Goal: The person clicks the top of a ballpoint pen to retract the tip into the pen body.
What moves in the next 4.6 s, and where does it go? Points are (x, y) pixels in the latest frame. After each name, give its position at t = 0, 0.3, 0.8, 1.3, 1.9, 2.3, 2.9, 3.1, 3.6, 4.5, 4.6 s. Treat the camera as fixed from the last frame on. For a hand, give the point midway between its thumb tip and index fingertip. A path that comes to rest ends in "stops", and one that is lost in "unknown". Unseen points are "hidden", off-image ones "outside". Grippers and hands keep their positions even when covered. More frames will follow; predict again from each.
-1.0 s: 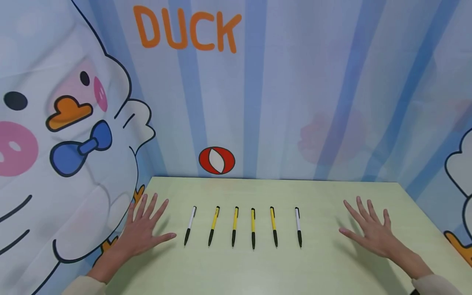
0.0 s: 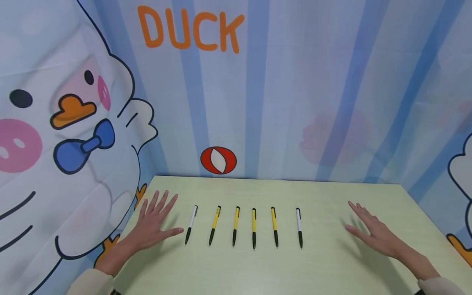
white ballpoint pen with black grip: (191, 225) (191, 225) (191, 225) (191, 225) (191, 225) (191, 225) (191, 222) (193, 218) (208, 212) (245, 210) (247, 211)
left hand: (184, 207) (185, 206) (186, 204) (186, 204) (194, 210) (197, 213) (197, 210) (198, 207) (212, 200) (245, 196) (246, 197)
right hand: (338, 207) (341, 208) (340, 213) (339, 212) (332, 212) (333, 215) (332, 215) (331, 214) (323, 207) (286, 198) (281, 197)

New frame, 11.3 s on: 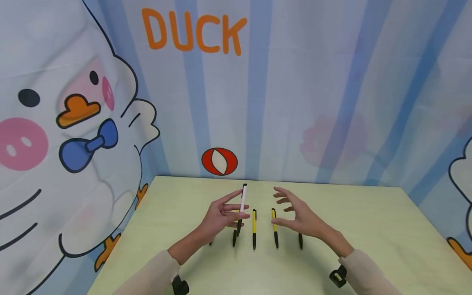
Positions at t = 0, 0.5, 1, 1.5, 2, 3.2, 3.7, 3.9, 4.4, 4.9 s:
white ballpoint pen with black grip: (242, 210) (216, 209) (249, 216) (263, 219) (269, 217) (200, 218) (187, 223) (188, 224) stops
left hand: (242, 197) (220, 198) (248, 202) (262, 204) (267, 203) (204, 208) (193, 213) (193, 214) (194, 215) (205, 209)
right hand: (269, 199) (287, 203) (263, 205) (262, 206) (266, 204) (298, 211) (314, 218) stops

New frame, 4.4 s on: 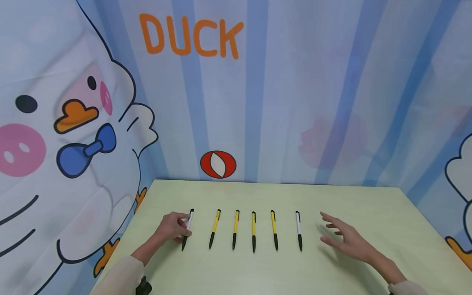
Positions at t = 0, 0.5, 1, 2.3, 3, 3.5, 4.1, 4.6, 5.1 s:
yellow ballpoint pen with black grip: (214, 229) (214, 229) (214, 229) (229, 224) (256, 226) (263, 231) (261, 230) (257, 225) (225, 219)
left hand: (193, 219) (204, 212) (218, 214) (232, 212) (255, 211) (262, 215) (261, 213) (257, 209) (228, 205)
right hand: (314, 218) (312, 216) (313, 219) (309, 219) (281, 211) (261, 215) (259, 216) (264, 210) (288, 209)

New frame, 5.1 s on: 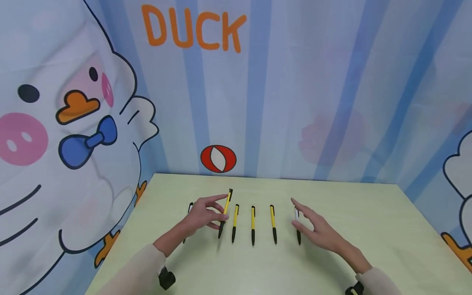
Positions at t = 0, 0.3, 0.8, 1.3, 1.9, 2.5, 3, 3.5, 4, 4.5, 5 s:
yellow ballpoint pen with black grip: (225, 213) (208, 213) (201, 224) stops
yellow ballpoint pen with black grip: (235, 224) (235, 224) (235, 224) (235, 224) (235, 224) (235, 224) (235, 224) (235, 220) (250, 218) (263, 218) (265, 220)
left hand: (228, 200) (213, 201) (207, 212) (208, 215) (206, 212) (229, 211) (238, 215) (236, 212) (250, 207) (261, 203) (263, 206)
right hand: (288, 205) (303, 205) (313, 208) (316, 213) (315, 217) (316, 217) (316, 217) (315, 212) (296, 204) (271, 202) (264, 206)

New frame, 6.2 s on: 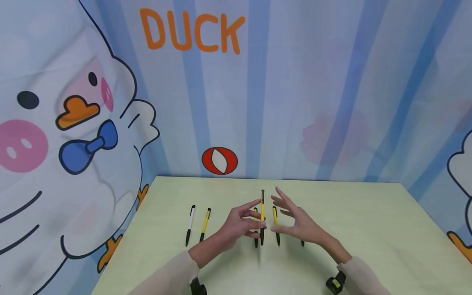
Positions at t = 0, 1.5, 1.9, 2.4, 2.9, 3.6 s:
yellow ballpoint pen with black grip: (263, 218) (228, 227) stops
left hand: (261, 206) (231, 217) (229, 215) (242, 211) (253, 215) (255, 219)
right hand: (271, 202) (313, 208) (312, 210) (315, 211) stops

